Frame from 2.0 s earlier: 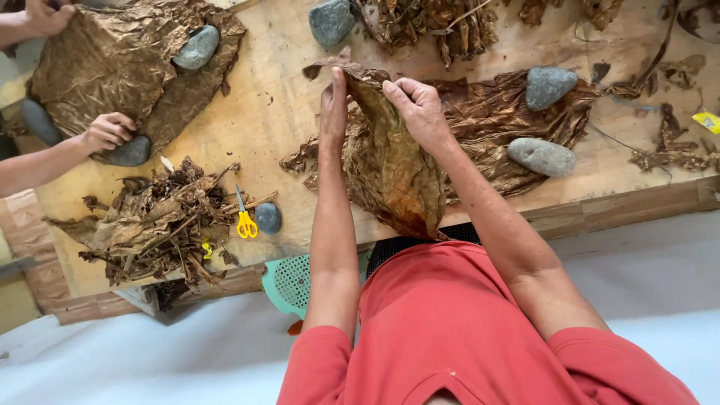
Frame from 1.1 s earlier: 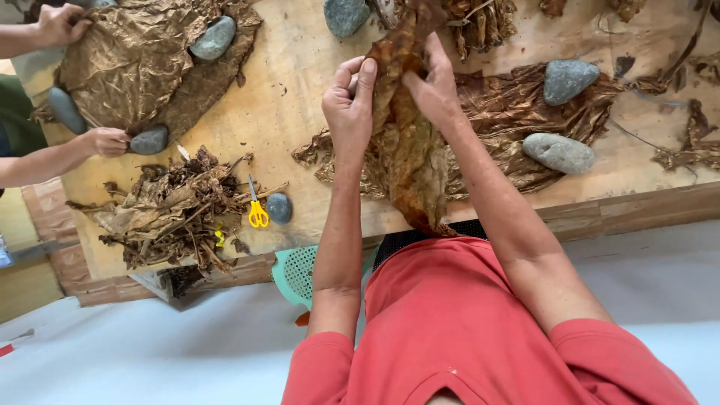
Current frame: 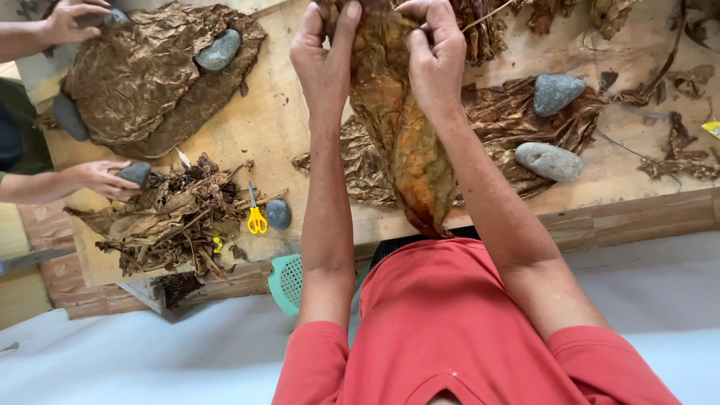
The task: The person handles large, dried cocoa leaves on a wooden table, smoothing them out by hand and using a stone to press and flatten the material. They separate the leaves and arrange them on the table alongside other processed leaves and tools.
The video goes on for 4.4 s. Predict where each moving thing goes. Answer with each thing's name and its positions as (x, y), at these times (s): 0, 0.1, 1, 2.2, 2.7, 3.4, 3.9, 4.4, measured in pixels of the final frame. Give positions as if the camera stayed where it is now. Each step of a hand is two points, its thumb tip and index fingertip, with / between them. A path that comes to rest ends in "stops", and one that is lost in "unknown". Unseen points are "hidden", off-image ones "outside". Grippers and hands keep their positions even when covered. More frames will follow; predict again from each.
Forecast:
large golden-brown dried leaf: (399, 113) (396, 110) (397, 93) (397, 69) (394, 68) (398, 81) (397, 108) (397, 124)
left hand: (353, 11)/(352, 11) outside/(341, 8) (341, 3)/(351, 15) outside outside (372, 76)/(367, 71) (318, 65)/(314, 98) (326, 76)/(321, 97)
right hand: (414, 37)/(396, 12) (408, 21)/(392, 1) outside unknown

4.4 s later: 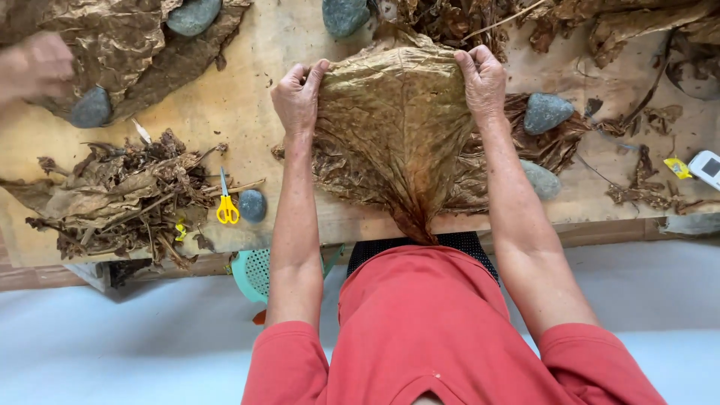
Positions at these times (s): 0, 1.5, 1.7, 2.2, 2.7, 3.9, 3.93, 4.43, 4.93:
large golden-brown dried leaf: (396, 124) (427, 122) (423, 120) (423, 114) (416, 115) (320, 126) (334, 129) (424, 159) (459, 143)
oval light gray stone: (538, 180) (538, 180) (538, 180) (538, 180) (538, 180) (538, 180) (538, 180) (538, 180) (554, 183)
left hand: (327, 63)/(318, 84) (346, 114)/(339, 112) (328, 104)/(325, 107) (301, 112)/(311, 96) (373, 147)/(372, 150) (334, 240)/(342, 245) (353, 240)/(358, 243) (468, 246)/(471, 255) (502, 113)/(508, 101)
right hand: (455, 52)/(464, 68) (517, 109)/(510, 118) (514, 105)/(508, 121) (518, 86)/(508, 109) (456, 138)/(457, 143) unknown

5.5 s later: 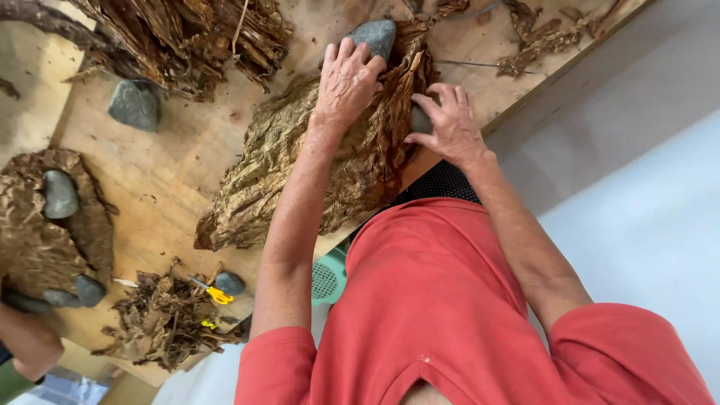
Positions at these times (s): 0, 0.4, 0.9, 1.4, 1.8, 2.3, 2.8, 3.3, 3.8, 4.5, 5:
large golden-brown dried leaf: (309, 158) (316, 148) (321, 137) (314, 147) (316, 144) (307, 147) (298, 151) (300, 157) (319, 154) (306, 180) (316, 176)
oval light gray stone: (422, 118) (423, 119) (463, 121) (412, 52) (409, 51) (411, 68) stops
triangular blue-gray stone: (374, 39) (374, 39) (376, 31) (373, 38) (368, 33) (363, 45) (364, 35) (364, 20) stops
left hand: (380, 84)/(375, 63) (386, 79)/(381, 70) (402, 39)/(398, 31) (384, 41)/(379, 25) (354, 64)/(333, 53) (340, 70)/(334, 66) (344, 73)/(329, 65) (352, 71)/(332, 69) (335, 40)/(315, 44) (329, 68)/(313, 72) (307, 57)/(299, 62)
right hand: (404, 144)/(417, 94) (422, 143)/(419, 99) (465, 146)/(481, 100) (393, 75)/(439, 48) (383, 79)/(437, 38) (367, 64)/(363, 12) (369, 61)/(368, 13) (384, 142)/(380, 134) (418, 157)/(406, 157) (428, 116)/(436, 117) (432, 108)/(441, 111)

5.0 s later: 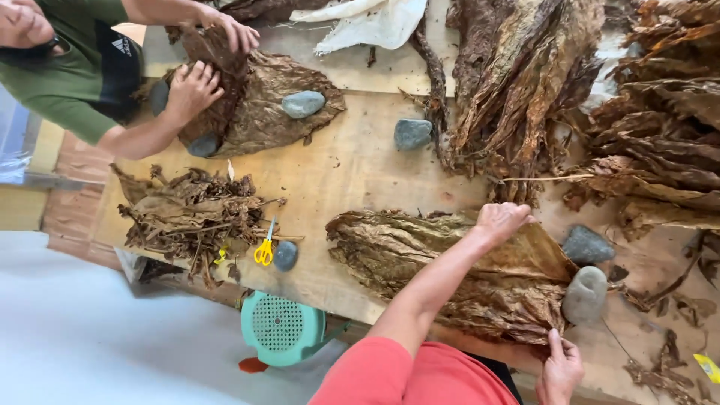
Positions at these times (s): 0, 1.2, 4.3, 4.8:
left hand: (534, 222)/(521, 218) (488, 226)/(489, 208) (414, 275)/(417, 269) (419, 280)/(421, 272)
right hand: (556, 327)/(557, 336) (548, 339)/(545, 343) unknown

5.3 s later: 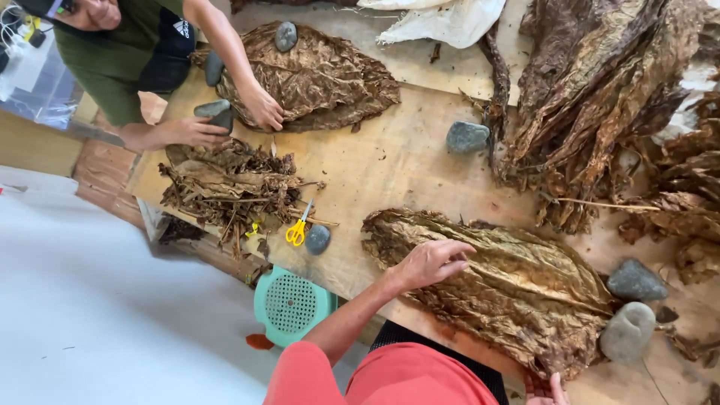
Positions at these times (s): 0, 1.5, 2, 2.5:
large golden-brown dried leaf: (495, 287) (493, 270) (506, 284) (519, 281)
left hand: (467, 267)/(474, 251) (547, 255)/(554, 244) (589, 277)/(592, 263) (605, 263)/(592, 248)
right hand: (557, 369)/(535, 368) (569, 362)/(566, 365) (566, 363)/(563, 368) (570, 369)/(566, 376)

